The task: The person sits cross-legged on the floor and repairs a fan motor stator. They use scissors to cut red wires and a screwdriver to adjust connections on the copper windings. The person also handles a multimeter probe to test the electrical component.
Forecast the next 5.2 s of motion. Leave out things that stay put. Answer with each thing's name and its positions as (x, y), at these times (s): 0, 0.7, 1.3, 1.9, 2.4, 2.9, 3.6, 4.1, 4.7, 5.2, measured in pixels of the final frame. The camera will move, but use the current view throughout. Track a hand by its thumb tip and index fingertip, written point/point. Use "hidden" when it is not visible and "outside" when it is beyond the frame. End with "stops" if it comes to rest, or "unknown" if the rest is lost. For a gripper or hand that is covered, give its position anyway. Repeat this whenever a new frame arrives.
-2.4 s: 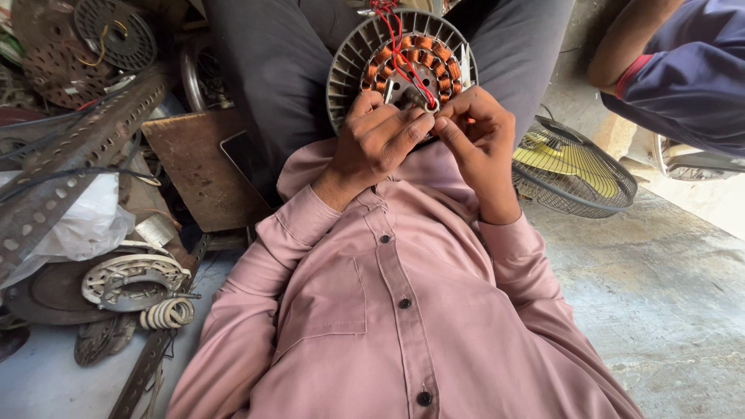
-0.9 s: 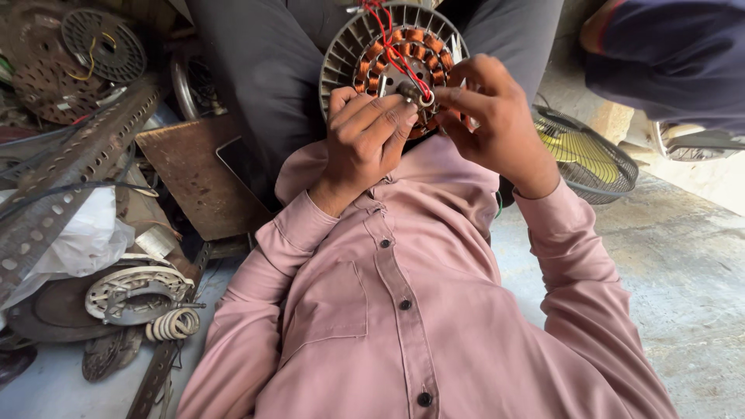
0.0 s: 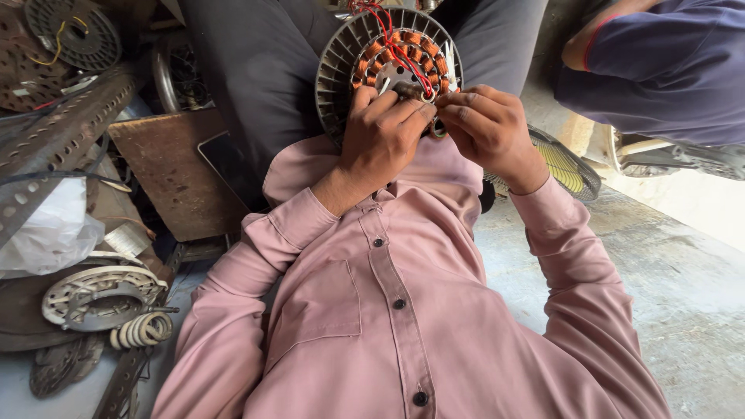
right hand: (444, 119)/(442, 111) (448, 103)/(451, 84) (443, 108)/(436, 111) (439, 111)/(437, 107) (442, 102)/(444, 100) (450, 124)/(450, 104) (441, 118)/(439, 129) (442, 112)/(442, 122) (442, 120)/(446, 118) (460, 107)/(456, 106)

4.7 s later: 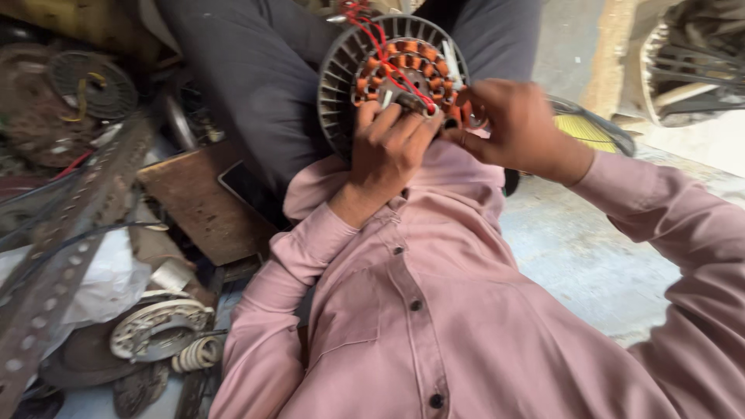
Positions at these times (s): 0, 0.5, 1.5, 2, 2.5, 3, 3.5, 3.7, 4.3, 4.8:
fan motor stator with copper windings: (399, 85) (412, 83) (431, 89) (425, 88) (422, 93) (424, 90) (423, 91) (425, 92) (436, 90) (428, 77)
left hand: (429, 124)/(437, 111) (436, 128)/(445, 106) (434, 125)/(470, 97) (429, 119)/(456, 96) (437, 124)/(450, 104) (436, 123)/(447, 107) (439, 127)/(448, 109) (437, 127)/(447, 111) (420, 127)/(434, 110) (426, 114)/(443, 96)
right hand: (451, 122)/(455, 118) (469, 105)/(464, 104) (462, 127)/(465, 114) (457, 123)/(460, 110) (461, 128)/(459, 110) (458, 124)/(458, 105) (456, 129)/(458, 110) (465, 122)/(468, 109) (453, 131)/(458, 114) (437, 120)/(443, 105)

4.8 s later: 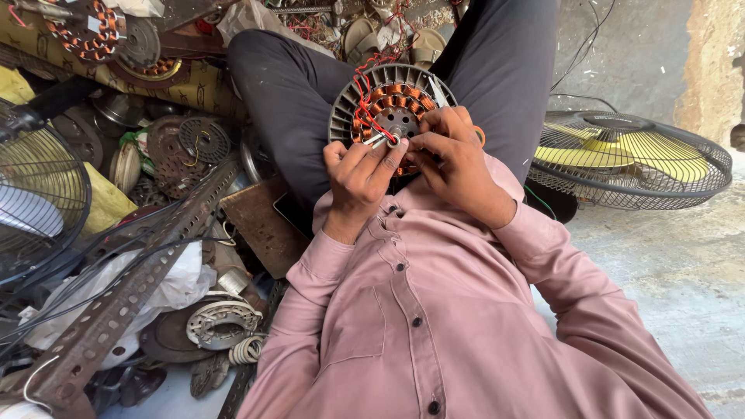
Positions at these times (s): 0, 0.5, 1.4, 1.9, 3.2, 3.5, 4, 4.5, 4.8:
fan motor stator with copper windings: (395, 123) (393, 122) (393, 121) (395, 123) (398, 124) (393, 123) (387, 128) (381, 132) (381, 131)
left hand: (396, 153)/(405, 138) (389, 154)/(406, 145) (410, 153)/(412, 145) (408, 155)/(420, 145) (392, 155)/(409, 142) (389, 156)/(405, 144) (351, 157)/(352, 154) (366, 157)/(360, 144) (371, 154)/(364, 146)
right hand: (412, 157)/(413, 144) (430, 154)/(426, 139) (424, 153)/(426, 141) (425, 154)/(421, 142) (409, 160)/(415, 148) (411, 161)/(414, 147) (427, 164)/(428, 151) (402, 165)/(403, 152) (412, 166)/(409, 156)

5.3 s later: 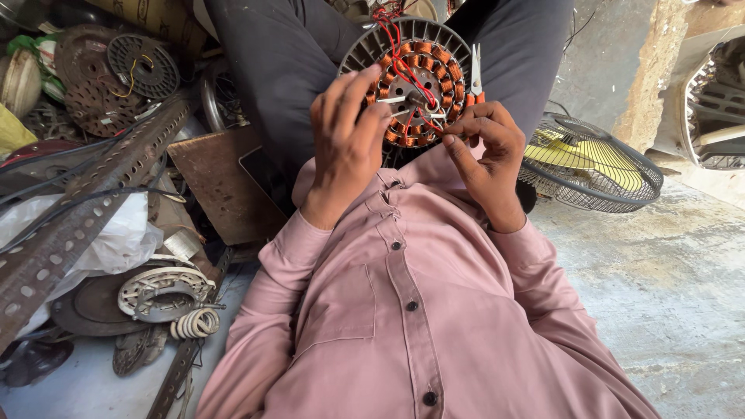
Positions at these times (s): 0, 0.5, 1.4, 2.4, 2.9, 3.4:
fan motor stator with copper windings: (414, 90) (415, 88) (416, 87) (409, 90) (402, 93) (399, 92)
left hand: (389, 115)/(384, 109) (416, 148)/(411, 145) (420, 121)/(427, 115) (423, 121)/(423, 111) (423, 118)/(424, 109) (417, 117)/(421, 105)
right hand: (446, 138)/(448, 130) (440, 161)/(445, 141) (445, 144)/(447, 138) (445, 138)/(442, 133) (436, 131)/(437, 124) (439, 124)/(441, 123)

